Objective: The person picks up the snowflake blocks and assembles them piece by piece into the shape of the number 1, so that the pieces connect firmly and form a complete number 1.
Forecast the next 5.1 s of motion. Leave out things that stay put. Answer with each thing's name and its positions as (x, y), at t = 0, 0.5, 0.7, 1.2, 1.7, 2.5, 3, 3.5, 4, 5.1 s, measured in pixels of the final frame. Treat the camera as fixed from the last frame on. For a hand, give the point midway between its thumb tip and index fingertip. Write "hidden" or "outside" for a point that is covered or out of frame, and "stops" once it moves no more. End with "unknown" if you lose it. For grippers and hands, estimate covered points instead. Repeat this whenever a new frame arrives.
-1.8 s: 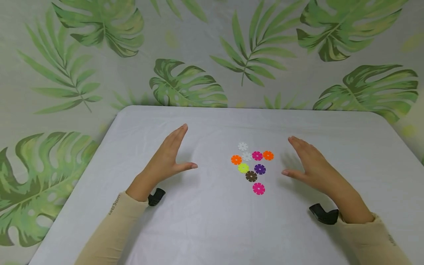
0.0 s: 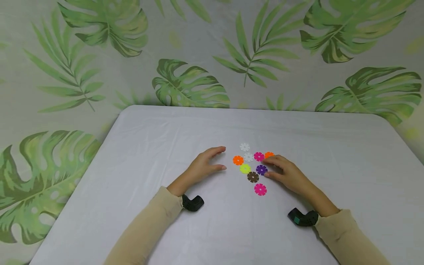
orange snowflake block: (238, 160) (238, 160) (238, 160) (238, 160) (239, 160) (238, 156) (240, 146) (239, 139) (241, 141) (240, 147)
purple snowflake block: (262, 170) (262, 170) (262, 170) (262, 170) (263, 170) (264, 165) (265, 149) (258, 137) (252, 141) (250, 146)
left hand: (228, 157) (234, 157) (237, 157) (241, 159) (241, 159) (240, 153) (242, 146) (240, 139) (241, 141) (242, 149)
right hand: (266, 168) (265, 169) (265, 170) (265, 169) (266, 169) (267, 164) (269, 149) (262, 137) (257, 140) (253, 146)

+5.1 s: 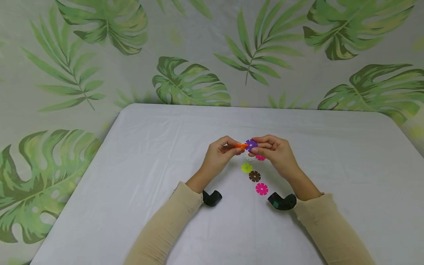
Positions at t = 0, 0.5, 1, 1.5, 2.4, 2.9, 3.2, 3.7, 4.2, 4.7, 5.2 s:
orange snowflake block: (242, 146) (241, 146) (236, 149) stops
purple snowflake block: (251, 145) (251, 143) (246, 147) stops
pink snowflake block: (262, 188) (262, 188) (262, 188) (262, 188) (262, 188) (262, 188) (262, 189) (262, 180) (263, 152) (255, 143) (253, 145)
right hand: (255, 145) (256, 142) (252, 145) (259, 146) (267, 180) (264, 186) (264, 188) (265, 178) (268, 150) (260, 144) (258, 145)

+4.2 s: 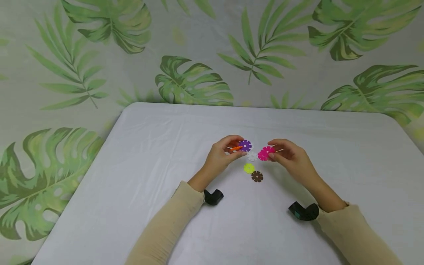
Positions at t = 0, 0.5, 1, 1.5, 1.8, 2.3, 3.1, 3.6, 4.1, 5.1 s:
orange snowflake block: (237, 149) (236, 149) (237, 149) (237, 149) (237, 149) (237, 147) (234, 154) (231, 153) (229, 150) (228, 150)
purple snowflake block: (245, 146) (245, 146) (246, 147) (247, 148) (247, 149) (246, 147) (243, 154) (239, 152) (237, 149) (236, 148)
pink snowflake block: (266, 152) (259, 143) (256, 145) (257, 146) (257, 147) (255, 147) (251, 152) (248, 150) (245, 146) (245, 145)
right hand: (270, 150) (263, 144) (261, 146) (260, 148) (259, 149) (261, 146) (257, 149) (258, 147) (265, 159) (259, 175)

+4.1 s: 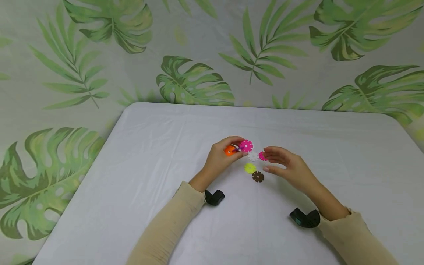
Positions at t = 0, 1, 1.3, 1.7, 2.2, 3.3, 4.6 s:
brown snowflake block: (258, 177) (258, 176) (260, 176) (261, 170) (263, 149) (257, 144) (256, 146)
right hand: (266, 159) (260, 175) (262, 175) (263, 168) (267, 148) (260, 145) (260, 145)

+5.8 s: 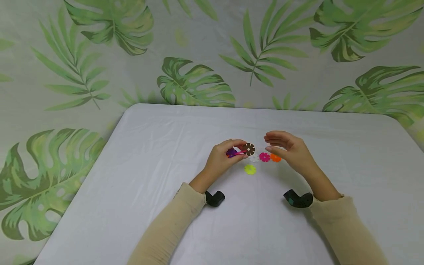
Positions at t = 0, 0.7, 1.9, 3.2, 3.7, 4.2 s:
orange snowflake block: (276, 158) (276, 158) (278, 151) (258, 144) (257, 146) (256, 148)
right hand: (268, 142) (279, 151) (281, 149) (262, 145) (261, 146) (260, 149)

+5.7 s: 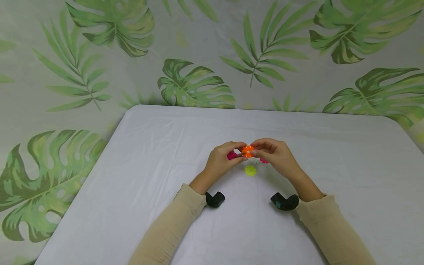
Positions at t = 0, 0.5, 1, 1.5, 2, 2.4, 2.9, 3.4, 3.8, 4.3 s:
white snowflake block: (254, 159) (254, 159) (254, 159) (254, 158) (256, 157) (259, 148) (257, 145) (257, 149) (258, 151) (257, 153)
right hand: (255, 150) (258, 149) (258, 156) (256, 157) (258, 156) (262, 147) (263, 146) (261, 150) (261, 152) (259, 153)

